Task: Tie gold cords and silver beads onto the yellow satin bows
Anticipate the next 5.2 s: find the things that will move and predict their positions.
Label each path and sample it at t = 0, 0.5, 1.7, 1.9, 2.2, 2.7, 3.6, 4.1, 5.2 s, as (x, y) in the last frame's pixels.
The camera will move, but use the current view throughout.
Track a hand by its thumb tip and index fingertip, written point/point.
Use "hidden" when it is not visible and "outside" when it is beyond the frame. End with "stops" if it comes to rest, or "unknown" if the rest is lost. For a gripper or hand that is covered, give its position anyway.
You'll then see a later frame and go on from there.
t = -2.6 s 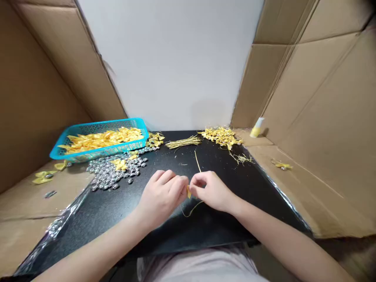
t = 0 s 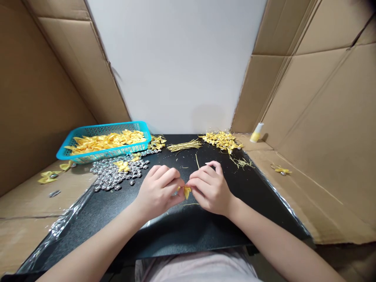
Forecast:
yellow satin bow with silver bead: (186, 192) (186, 191) (187, 191) (187, 192) (187, 193) (186, 191) (187, 192) (186, 192) (173, 191)
thin gold cord: (190, 204) (190, 204) (189, 205) (188, 205) (189, 205) (190, 203) (190, 207) (192, 205) (188, 214)
left hand: (184, 183)/(181, 188) (183, 184)/(183, 187) (181, 183)/(185, 184) (182, 186)/(185, 188) (185, 186)/(187, 189) (180, 182)/(182, 188) (182, 187)/(187, 190) (181, 182)/(184, 189) (186, 175)/(176, 186)
right hand: (191, 185)/(188, 189) (189, 186)/(184, 186) (193, 187)/(193, 190) (192, 188)/(192, 190) (192, 188)/(192, 191) (194, 186)/(194, 190) (192, 188)/(192, 191) (193, 188)/(193, 191) (186, 195)/(188, 194)

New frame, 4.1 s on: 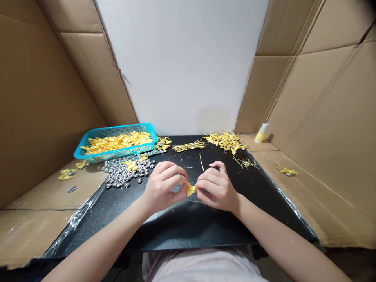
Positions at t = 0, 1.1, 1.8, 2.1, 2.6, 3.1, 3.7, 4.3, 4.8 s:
yellow satin bow with silver bead: (190, 190) (178, 188) (187, 189) (189, 192) (189, 185) (193, 177) (192, 132) (189, 145) (185, 143)
thin gold cord: (196, 201) (192, 210) (204, 213) (205, 213) (205, 212) (203, 209) (183, 163) (204, 187) (178, 122)
left hand: (186, 180)/(188, 186) (190, 173)/(181, 184) (191, 173)/(180, 185) (190, 175)/(181, 180) (186, 182)/(186, 179) (193, 178)/(186, 182) (188, 134)/(181, 138) (195, 140)/(189, 144) (153, 80)/(147, 107)
right hand: (197, 185)/(197, 189) (190, 192)/(192, 191) (193, 185)/(197, 192) (193, 186)/(199, 193) (194, 185)/(198, 191) (190, 181)/(190, 177) (193, 130)/(190, 130) (197, 140)/(194, 136) (190, 144)/(187, 137)

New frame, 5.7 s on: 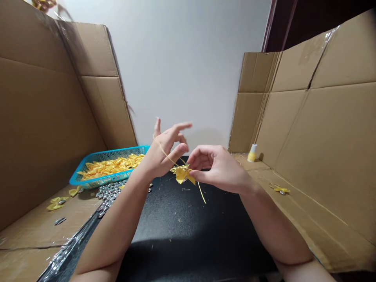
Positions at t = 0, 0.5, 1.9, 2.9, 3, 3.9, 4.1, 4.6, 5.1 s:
yellow satin bow with silver bead: (185, 175) (182, 167) (188, 152) (190, 158) (191, 159) (189, 160) (190, 158) (189, 155) (192, 150)
thin gold cord: (168, 156) (139, 176) (146, 166) (165, 151) (164, 150) (162, 144) (163, 147) stops
left hand: (190, 145)/(198, 134) (183, 170)/(166, 178) (186, 151)/(173, 153) (188, 139)/(188, 152) (189, 139)/(192, 153) (180, 137)/(177, 147) (184, 145)/(180, 155) (193, 153)/(191, 154) (198, 150)/(198, 148)
right hand: (192, 176)/(189, 168) (195, 168)/(188, 175) (202, 162)/(204, 167) (208, 155)/(211, 161) (208, 157)/(210, 161) (203, 144)/(211, 148) (204, 142)/(212, 145) (203, 142)/(210, 146) (202, 144)/(206, 144)

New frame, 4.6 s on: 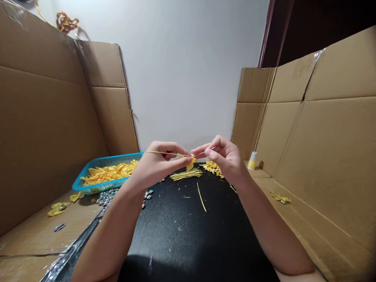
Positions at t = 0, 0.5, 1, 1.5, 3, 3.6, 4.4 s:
yellow satin bow with silver bead: (191, 162) (193, 158) (183, 183) (184, 174) (200, 172) (202, 164) (204, 157)
thin gold cord: (167, 153) (167, 155) (166, 168) (164, 163) (170, 164) (170, 165) (168, 171)
left hand: (194, 160)/(192, 161) (199, 157)/(199, 156) (201, 163)/(198, 155) (198, 155)/(194, 159) (197, 170)/(197, 173) (198, 164)/(197, 167) (194, 157)/(191, 162)
right hand: (204, 151)/(210, 154) (203, 152)/(206, 152) (195, 178)/(195, 164) (175, 182)/(180, 176) (200, 179)/(209, 177) (202, 166)/(208, 172) (202, 162)/(204, 170)

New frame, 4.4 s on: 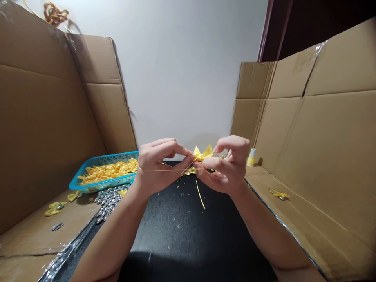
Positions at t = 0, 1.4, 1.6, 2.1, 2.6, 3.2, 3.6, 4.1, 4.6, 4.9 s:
yellow satin bow with silver bead: (202, 155) (192, 163) (192, 163) (192, 158) (193, 169) (192, 168) (188, 170) (189, 160) stops
thin gold cord: (164, 170) (159, 162) (160, 162) (160, 163) (160, 156) (160, 157) (160, 157) (157, 159) (156, 163) (157, 171)
left hand: (192, 154)/(189, 160) (190, 160)/(189, 160) (193, 161)/(188, 161) (191, 164)/(187, 160) (189, 162)/(185, 161) (187, 159)/(188, 159) (188, 159)/(186, 160) (188, 158)/(182, 158) (187, 152)/(179, 154) (184, 152)/(180, 155)
right hand: (200, 159)/(202, 168) (191, 168)/(197, 172) (188, 174)/(195, 173) (190, 167)/(190, 169) (196, 164)/(195, 161) (194, 160)/(194, 156) (194, 149)/(194, 147) (189, 158)/(191, 161) (189, 168)/(189, 169) (192, 166)/(196, 171)

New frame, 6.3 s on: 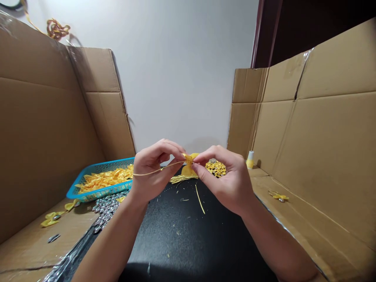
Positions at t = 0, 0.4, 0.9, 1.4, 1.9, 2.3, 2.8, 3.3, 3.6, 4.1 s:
yellow satin bow with silver bead: (190, 164) (190, 164) (195, 168) (195, 170) (195, 174) (195, 178) (195, 173) (195, 159) (193, 158) (191, 159)
thin gold cord: (158, 170) (159, 167) (163, 167) (163, 170) (163, 173) (163, 177) (163, 179) (165, 160) stops
left hand: (187, 159)/(182, 162) (186, 160)/(182, 162) (189, 164)/(185, 163) (190, 170)/(184, 168) (193, 176)/(181, 178) (193, 179)/(179, 182) (191, 169)/(196, 168) (191, 154)/(196, 160) (193, 154)/(195, 160) (191, 154)/(191, 155)
right hand: (193, 165)/(193, 167) (196, 164)/(197, 168) (197, 158)/(196, 160) (196, 162)/(195, 166) (195, 166)/(195, 172) (197, 173)/(195, 179) (201, 175)/(196, 179) (201, 157)/(196, 160) stops

